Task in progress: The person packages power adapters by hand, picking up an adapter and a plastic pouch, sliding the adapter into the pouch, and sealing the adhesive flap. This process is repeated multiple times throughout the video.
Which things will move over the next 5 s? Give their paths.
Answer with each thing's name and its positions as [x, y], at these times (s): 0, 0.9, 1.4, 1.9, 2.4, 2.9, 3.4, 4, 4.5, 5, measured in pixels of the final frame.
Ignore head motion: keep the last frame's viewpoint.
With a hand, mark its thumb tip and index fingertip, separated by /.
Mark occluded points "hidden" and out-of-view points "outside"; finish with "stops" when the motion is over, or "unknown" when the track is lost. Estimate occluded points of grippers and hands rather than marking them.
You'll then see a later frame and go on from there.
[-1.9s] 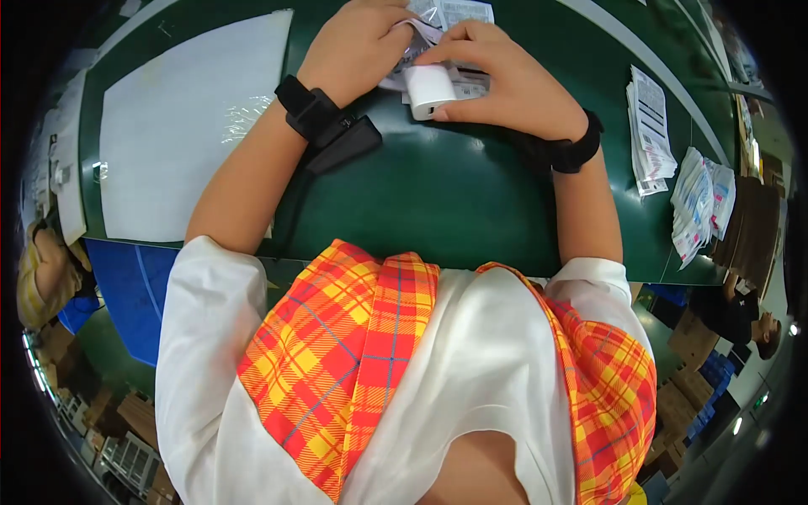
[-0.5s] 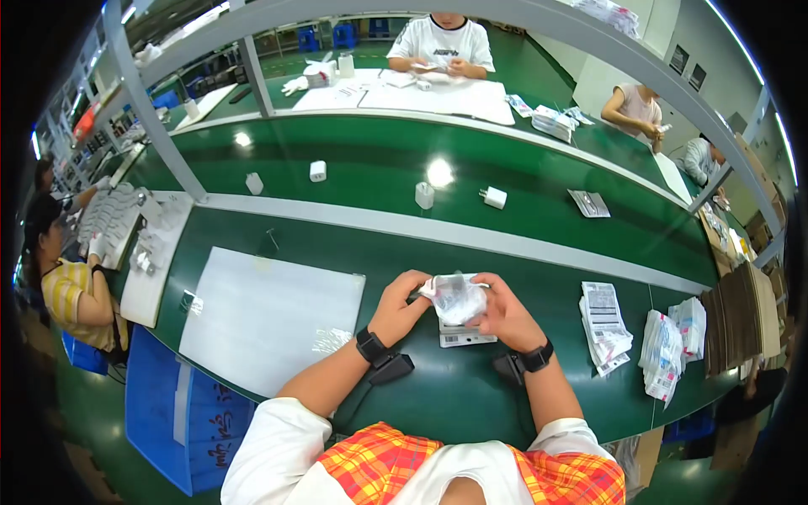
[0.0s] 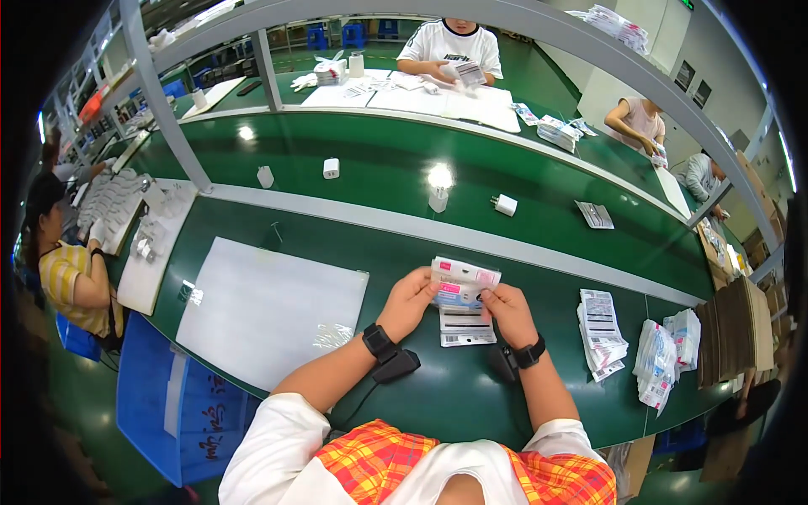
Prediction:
printed plastic pouch: [462, 284] [458, 301] [466, 310] [464, 303] [475, 276] [552, 210] stops
white power adapter: [505, 205] [505, 205] [505, 205] [505, 205] [505, 205] [505, 205] [505, 205] [505, 205] [559, 226] [480, 284]
printed plastic pouch: [601, 324] [601, 324] [601, 324] [601, 324] [601, 324] [599, 321] [464, 307] [453, 314] [437, 299] [438, 306]
left hand: [439, 282]/[446, 289] [445, 330]/[457, 318] [450, 338]/[456, 323] [443, 332]/[455, 316] [438, 334]/[445, 304] [439, 329]/[442, 298] [439, 298]/[447, 279] [440, 335]/[447, 305] [428, 323]/[433, 308] [427, 322]/[434, 311]
right hand: [481, 296]/[474, 304] [458, 338]/[455, 336] [642, 463]/[649, 455] [493, 331]/[500, 295] [499, 276]/[503, 272] [606, 334]/[608, 323] [469, 318]/[464, 304] [534, 285]/[531, 281] [569, 230]/[563, 218] [509, 276]/[506, 258]

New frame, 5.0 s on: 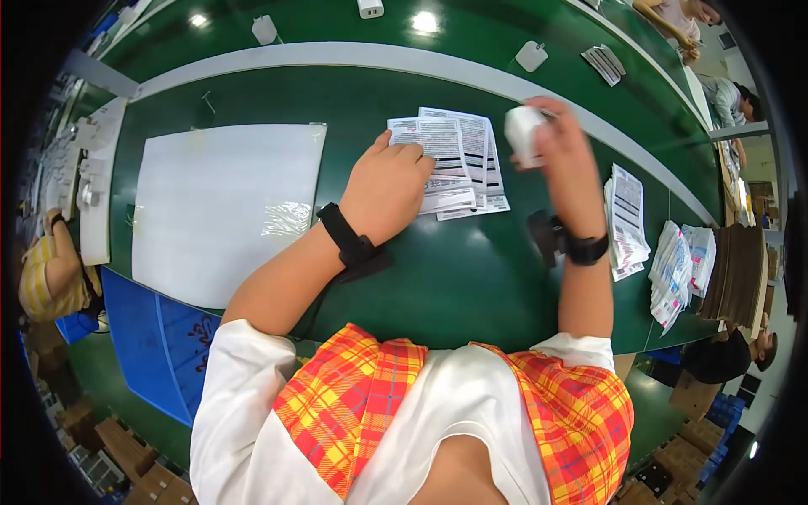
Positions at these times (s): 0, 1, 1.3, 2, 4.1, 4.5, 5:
white power adapter: [525, 135] [451, 192] [455, 179] hidden hidden hidden hidden
printed plastic pouch: [432, 159] [457, 163] [459, 169] [475, 151] [471, 168] [462, 158] [581, 31]
printed plastic pouch: [472, 158] [472, 158] [472, 158] [472, 158] [472, 158] [472, 158] [485, 193]
left hand: [417, 181]/[426, 166] [446, 180]/[437, 134] [445, 180]/[438, 129] [434, 161]/[444, 139] [443, 193]/[451, 178] [437, 184]/[439, 170] [435, 167]/[444, 151]
right hand: [536, 126]/[528, 102] [456, 187]/[474, 157] [457, 190]/[464, 167] [515, 160]/[521, 152] [629, 298]/[646, 280] [481, 163]/[477, 116] [477, 153]/[473, 121]

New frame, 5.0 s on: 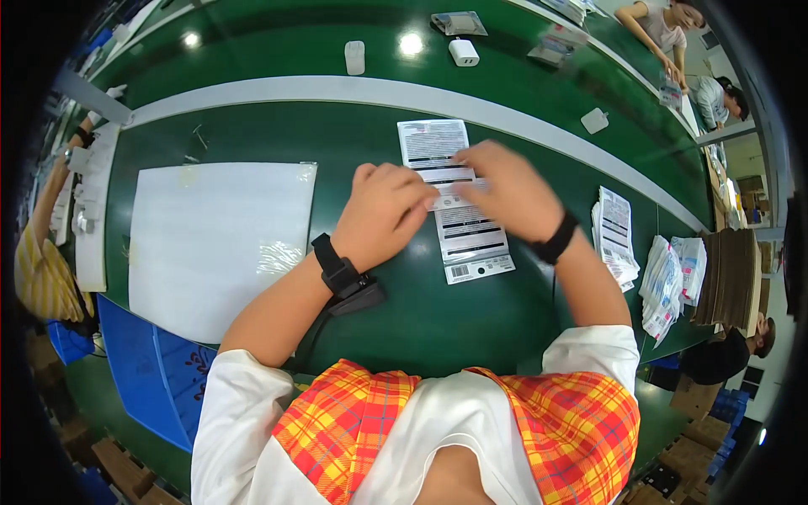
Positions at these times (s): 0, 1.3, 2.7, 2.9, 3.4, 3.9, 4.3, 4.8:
white power adapter: [595, 120] [609, 111] [433, 183] [413, 205] [437, 200] [415, 234] hidden hidden
printed plastic pouch: [433, 151] [431, 177] [423, 189] [424, 186] [425, 187] [424, 180] [428, 172] [423, 179]
printed plastic pouch: [471, 236] [501, 271] stops
left hand: [423, 205]/[431, 188] [413, 200]/[409, 165] [412, 196]/[427, 175] [414, 199]/[428, 180] [414, 204]/[427, 175] [423, 193]/[434, 169] [438, 208]/[433, 164] [389, 186]/[399, 144]
right hand: [465, 188]/[461, 155] [610, 110]/[613, 105] [449, 212]/[453, 167] [435, 212]/[439, 179] [469, 206]/[475, 173] [450, 247]/[448, 199] [449, 214]/[464, 186] [435, 202]/[443, 184]

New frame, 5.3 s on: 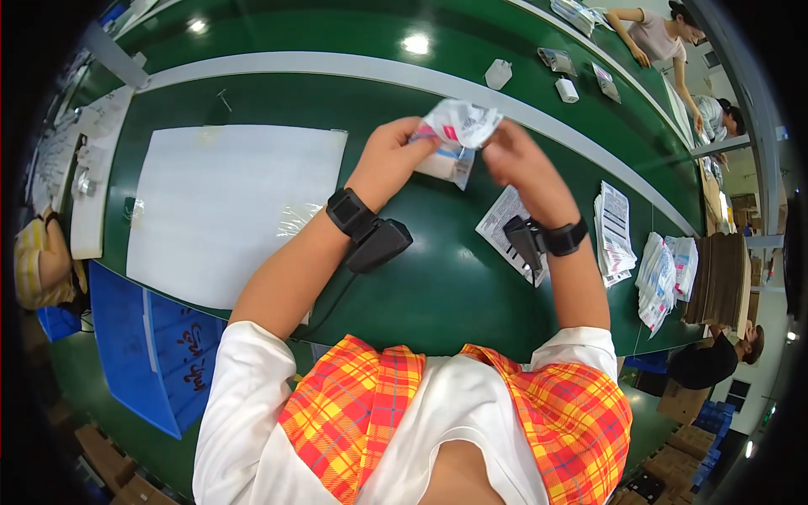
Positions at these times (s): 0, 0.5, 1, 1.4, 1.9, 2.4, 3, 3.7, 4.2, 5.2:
printed plastic pouch: [454, 139] [476, 133] [469, 162] [468, 161] [483, 176] [488, 171] [500, 57] [522, 32] stops
white power adapter: [567, 90] [567, 90] [567, 90] [567, 90] [567, 90] [567, 90] [567, 90] [567, 90] [567, 90] [490, 173]
printed plastic pouch: [511, 234] [511, 234] [511, 234] [511, 234] [511, 234] [511, 234] [511, 234] [479, 199] [473, 186] [444, 158]
left hand: [441, 138]/[444, 131] [433, 128]/[438, 124] [442, 187]/[460, 176] [440, 189]/[457, 175] [433, 190]/[450, 177] [439, 188]/[446, 168] [439, 199]/[434, 142] [445, 188]/[454, 171] [430, 200]/[438, 165] [428, 179]/[453, 153]
right hand: [494, 135]/[476, 132] [494, 141]/[486, 144] [466, 206]/[456, 201] [458, 205]/[458, 202] [509, 227]/[509, 222] [629, 358]/[640, 349] [497, 79]/[515, 58] [469, 210]/[461, 189] [499, 308]/[493, 304] [465, 200]/[465, 159]

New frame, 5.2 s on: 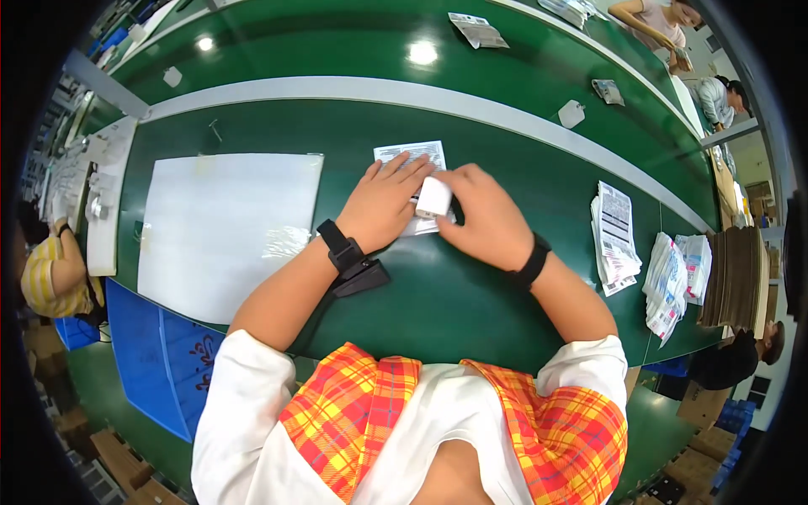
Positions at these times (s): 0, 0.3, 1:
printed plastic pouch: [414, 179] [387, 186] [406, 184]
left hand: [407, 200]/[431, 172] [418, 203]/[423, 168] [408, 178]/[423, 147]
right hand: [442, 219]/[439, 178] [423, 220]/[431, 183] [459, 153]/[452, 145]

